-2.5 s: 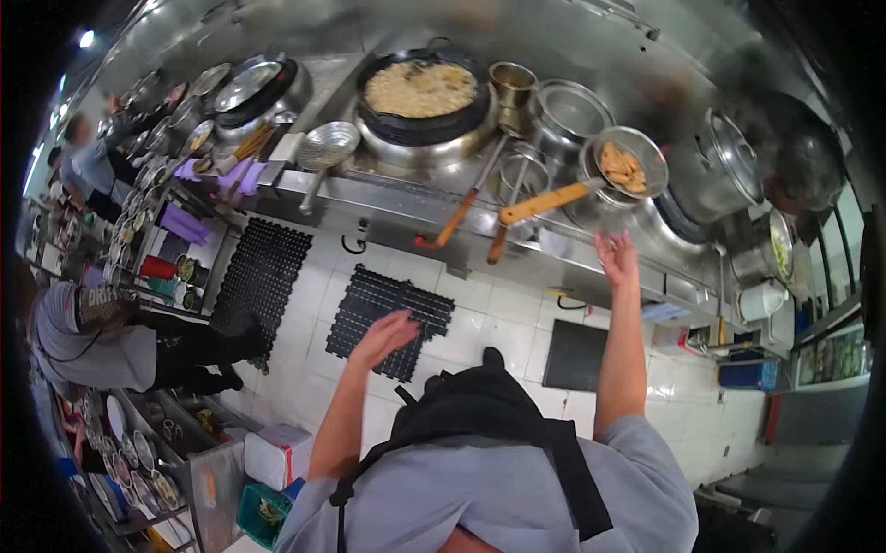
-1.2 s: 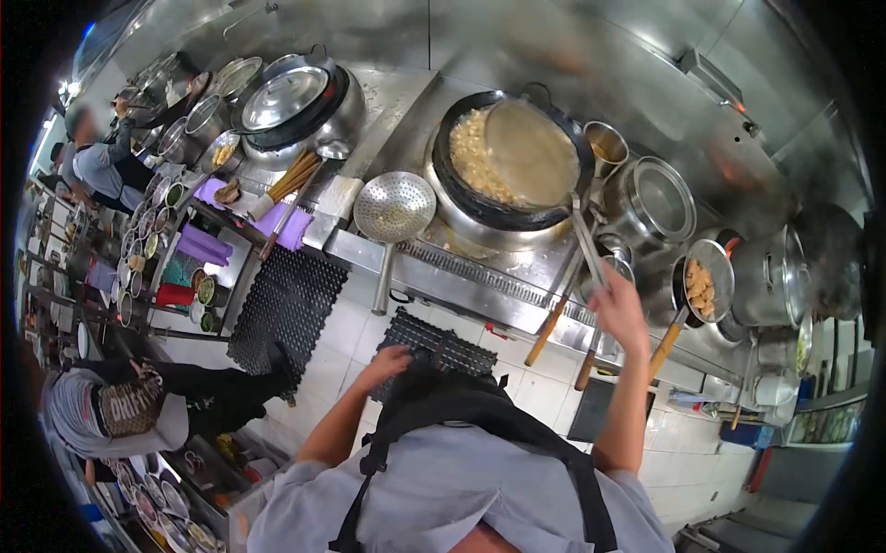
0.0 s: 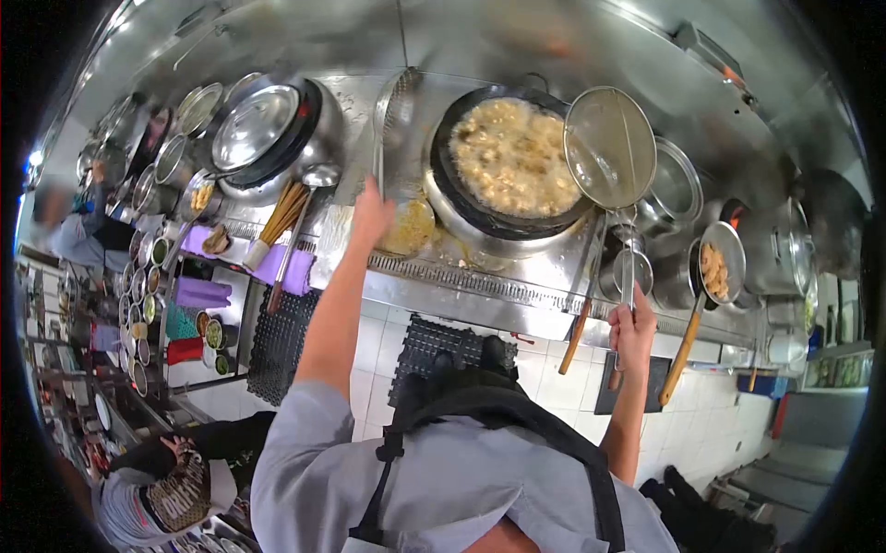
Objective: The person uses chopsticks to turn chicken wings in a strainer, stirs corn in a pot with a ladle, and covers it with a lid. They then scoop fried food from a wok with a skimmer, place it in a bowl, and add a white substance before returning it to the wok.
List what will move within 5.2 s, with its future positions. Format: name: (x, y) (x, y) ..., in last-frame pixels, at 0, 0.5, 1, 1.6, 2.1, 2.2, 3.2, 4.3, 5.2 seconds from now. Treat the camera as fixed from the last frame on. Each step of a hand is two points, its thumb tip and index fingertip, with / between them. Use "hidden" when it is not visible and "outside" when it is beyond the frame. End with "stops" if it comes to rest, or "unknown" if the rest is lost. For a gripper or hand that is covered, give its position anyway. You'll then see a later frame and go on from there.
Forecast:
wire mesh skimmer with metal handle: (609, 148) (536, 162) (601, 143) (587, 155) (548, 95) (528, 96) (593, 141) (525, 166) (526, 161)
perforated steel skimmer: (397, 108) (389, 146) (396, 228) stops
batch of small fried pieces: (512, 159) (512, 159) (512, 159) (512, 159) (512, 159) (512, 159) (512, 159) (493, 174) (497, 177)
left hand: (387, 204)/(371, 184) (381, 235)/(380, 228) (371, 314)/(377, 314) (387, 384)/(390, 382) (396, 402)/(397, 400) (399, 408)/(400, 408) (386, 391)/(387, 388) (328, 343)/(329, 338) (469, 214)/(481, 198)
right hand: (623, 306)/(628, 281) (610, 300)/(607, 272) (644, 265)/(645, 237) (652, 287)/(652, 259) (631, 170)/(621, 149) (614, 170)/(602, 150) (645, 285)/(646, 256) (590, 272)/(578, 255) (587, 276)/(579, 256)

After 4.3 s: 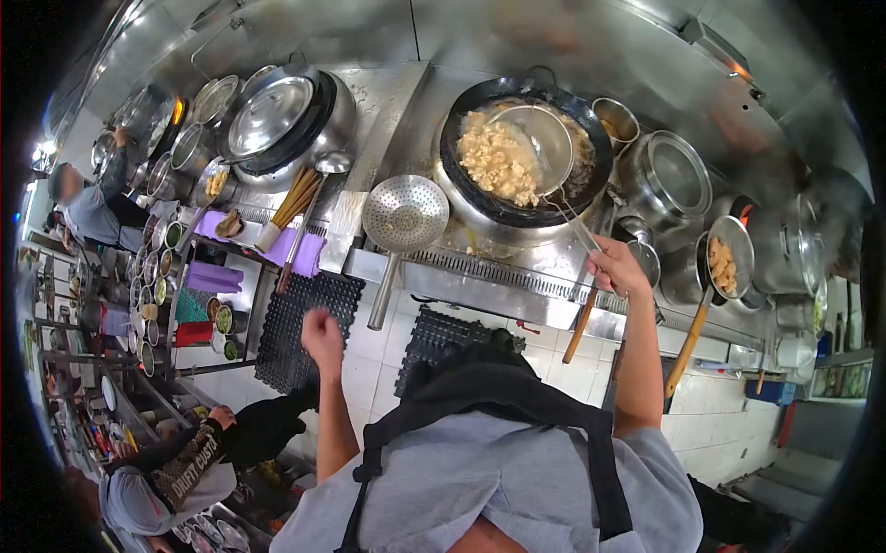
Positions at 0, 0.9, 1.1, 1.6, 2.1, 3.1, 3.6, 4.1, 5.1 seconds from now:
wire mesh skimmer with metal handle: (529, 151) (530, 146) (531, 140) (555, 84) (573, 130) (516, 138) (530, 79) (565, 89) (495, 119)
perforated steel skimmer: (406, 213) (406, 213) (406, 213) (406, 215) (401, 212) (393, 174) (473, 132) (415, 172) (422, 182)
batch of small fried pieces: (498, 159) (505, 160) (507, 159) (516, 153) (516, 153) (488, 147) (516, 104) (423, 169) (420, 183)
left hand: (332, 320)/(333, 316) (474, 198)/(487, 183) (415, 253)/(406, 229) (390, 307)/(390, 305) (386, 326)/(386, 318) (384, 292)/(384, 286) (446, 237)/(446, 235) (395, 296)/(394, 291) (409, 282)/(409, 280)
right hand: (593, 255)/(581, 239) (590, 259)/(582, 240) (591, 257)/(587, 236) (620, 183)/(617, 158) (665, 250)/(660, 220) (578, 225)/(567, 217) (626, 220)/(616, 194) (630, 174)/(621, 160) (573, 231)/(564, 210)

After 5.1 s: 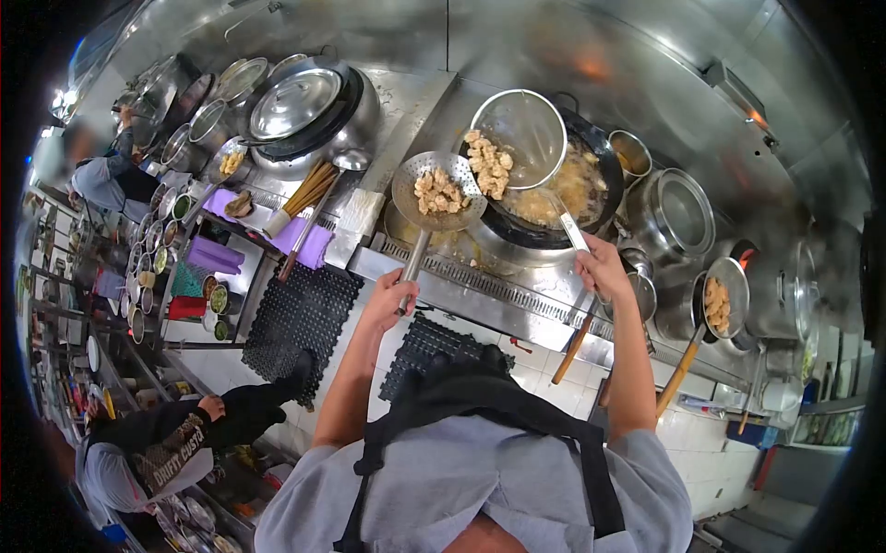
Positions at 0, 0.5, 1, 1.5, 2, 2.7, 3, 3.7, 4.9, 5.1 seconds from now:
wire mesh skimmer with metal handle: (518, 140) (575, 159) (571, 171) (522, 169) (493, 151) (611, 126) (571, 123) (538, 137) (530, 166) (528, 142)
perforated steel skimmer: (439, 191) (446, 212) (434, 212) (429, 198) (432, 192) (432, 204) (432, 200) (434, 199) (443, 220) (449, 219)
batch of small fried pieces: (440, 192) (444, 213) (428, 213) (422, 200) (426, 193) (431, 206) (430, 202) (431, 202) (442, 224) (450, 223)
left hand: (415, 286)/(415, 284) (410, 306)/(410, 304) (391, 306)/(393, 301) (391, 291)/(392, 288) (398, 282)/(398, 278) (401, 303)/(401, 301) (408, 297)/(407, 297) (407, 294)/(406, 292) (413, 318)/(413, 316) (420, 317)/(421, 314)
right hand: (579, 256)/(573, 235) (636, 293)/(641, 264) (631, 300)/(637, 273) (562, 275)/(558, 269) (546, 270)/(542, 256) (653, 221)/(655, 200) (614, 209)/(608, 197) (595, 242)/(587, 226) (587, 303)/(582, 282) (596, 285)/(596, 258)

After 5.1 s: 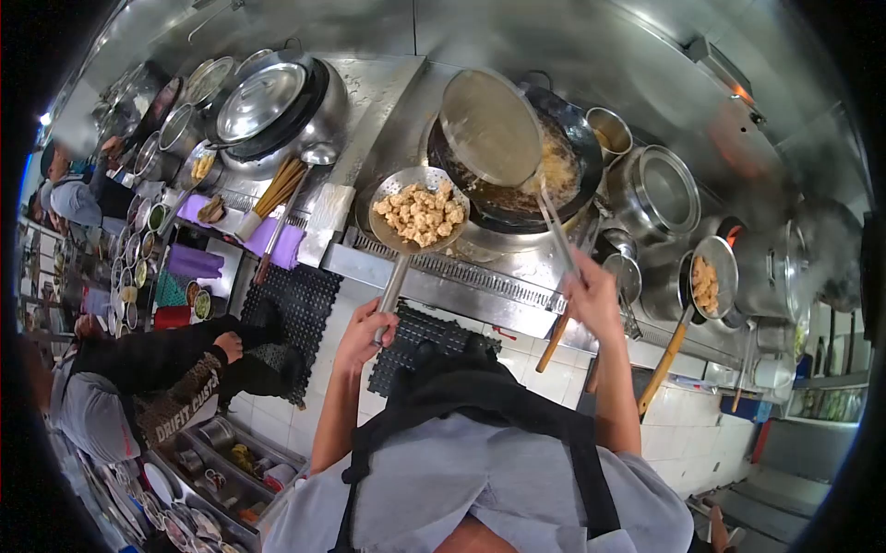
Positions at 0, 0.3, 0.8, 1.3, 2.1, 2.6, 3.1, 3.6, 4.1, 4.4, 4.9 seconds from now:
wire mesh skimmer with metal handle: (490, 127) (630, 78) (608, 127) (538, 154) (507, 149) (512, 155) (516, 161) (520, 167) stops
perforated steel skimmer: (418, 210) (421, 208) (389, 208) (392, 211) (392, 211) (392, 211) (392, 211) (392, 211) (387, 212) (376, 213) (403, 184)
steel mixing bowl: hidden hidden hidden hidden hidden outside (214, 552) outside (316, 428) (326, 313) (354, 292)
batch of small fried pieces: (419, 214) (422, 212) (391, 208) (392, 214) (392, 214) (392, 214) (392, 214) (392, 214) (384, 216) (372, 218) (365, 283)
left hand: (392, 316)/(394, 312) (397, 313)/(397, 308) (381, 300)/(384, 298) (367, 372)/(369, 374) (352, 425)/(356, 426) outside outside outside (311, 466)/(304, 449) (325, 339)/(309, 318) (343, 322)/(331, 303)
right hand: (574, 274)/(573, 245) (649, 182)/(654, 165) (645, 245)/(646, 221) (568, 253)/(563, 249) (538, 237)/(551, 218) (400, 390)/(412, 377) (348, 455)/(352, 423) (456, 375)/(460, 366) (382, 285)/(385, 285) (413, 346)/(416, 332) (450, 342)/(461, 305)

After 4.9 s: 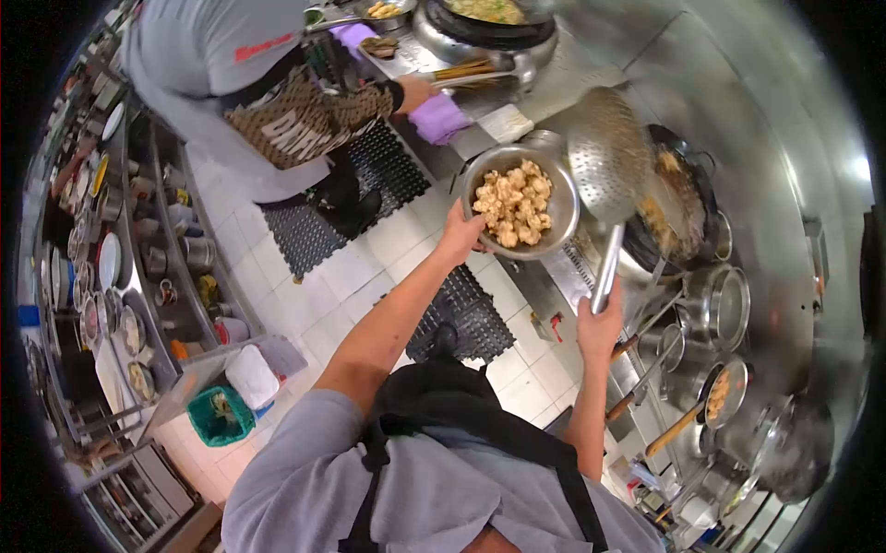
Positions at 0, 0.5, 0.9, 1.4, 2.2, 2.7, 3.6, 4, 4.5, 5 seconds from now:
wire mesh skimmer with metal handle: (674, 214) (674, 214) (674, 214) (674, 214) (674, 214) (674, 214) (718, 227) (685, 224) (685, 185) (710, 234)
perforated steel skimmer: (609, 155) (556, 169) stops
mesh strainer with wooden handle: (724, 393) (724, 393) (724, 393) (724, 393) (728, 395) (757, 359) (744, 147) (745, 112) (738, 119) (705, 157)
steel mixing bowl: (519, 202) (229, 323) (101, 371) (115, 369) hidden hidden hidden hidden hidden hidden
batch of small fried pieces: (514, 203) (234, 321) (103, 372) (115, 369) hidden hidden hidden hidden hidden hidden
batch of chicken wings: (717, 394) (717, 394) (717, 394) (717, 394) (722, 396) (749, 360) (738, 151) (739, 115) (732, 121) (698, 156)
batch of chicken wings: hidden hidden hidden hidden (656, 222) (656, 222) (656, 222) (665, 209) (682, 182) (713, 227)
left hand: (484, 220)/(477, 196) (220, 367)/(212, 345) (117, 387)/(115, 388) (105, 335)/(104, 333) (484, 339)/(495, 321) (597, 365)/(596, 368) (665, 219)/(661, 210) (671, 185)/(664, 176) (660, 187)/(654, 177) (622, 219)/(622, 209)
right hand: (585, 298)/(611, 274) (542, 229)/(531, 229) (478, 321)/(478, 329) (478, 351)/(478, 356) (679, 434)/(675, 429) (699, 397)/(695, 395) (702, 323)/(713, 302) (703, 308)/(700, 309) (685, 262)/(681, 251) (703, 325)/(701, 314)

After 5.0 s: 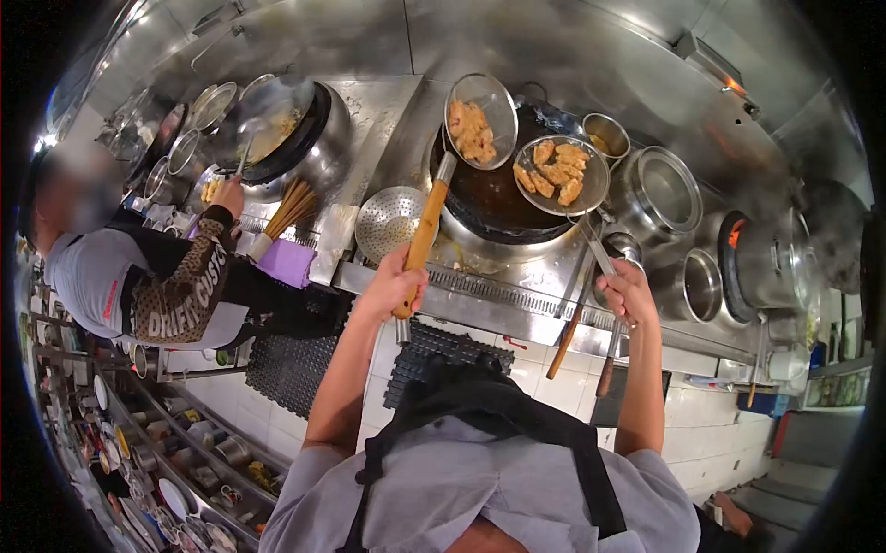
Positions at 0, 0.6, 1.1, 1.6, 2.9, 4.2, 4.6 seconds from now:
wire mesh skimmer with metal handle: (561, 174) (524, 176) (404, 204) (587, 123) (563, 131) (619, 88) (611, 110)
mesh strainer with wooden handle: (480, 122) (477, 86) (371, 80) (453, 39) (718, 271) stops
batch of chicken wings: (471, 131) (497, 153) (515, 169) stops
batch of chicken wings: (552, 170) (514, 171) (398, 219) (393, 230) stops
left hand: (427, 274)/(426, 261) (402, 264)/(401, 234) (336, 281)/(338, 255) (382, 270)/(386, 244) (623, 377)/(623, 372) (376, 411)/(378, 412) (381, 366)/(390, 366)
right hand: (607, 277)/(599, 266) (581, 303)/(574, 282) (469, 303)/(464, 277) (627, 277)/(630, 246) (608, 213)/(604, 213) (640, 188)/(644, 172) (650, 229)/(655, 203)

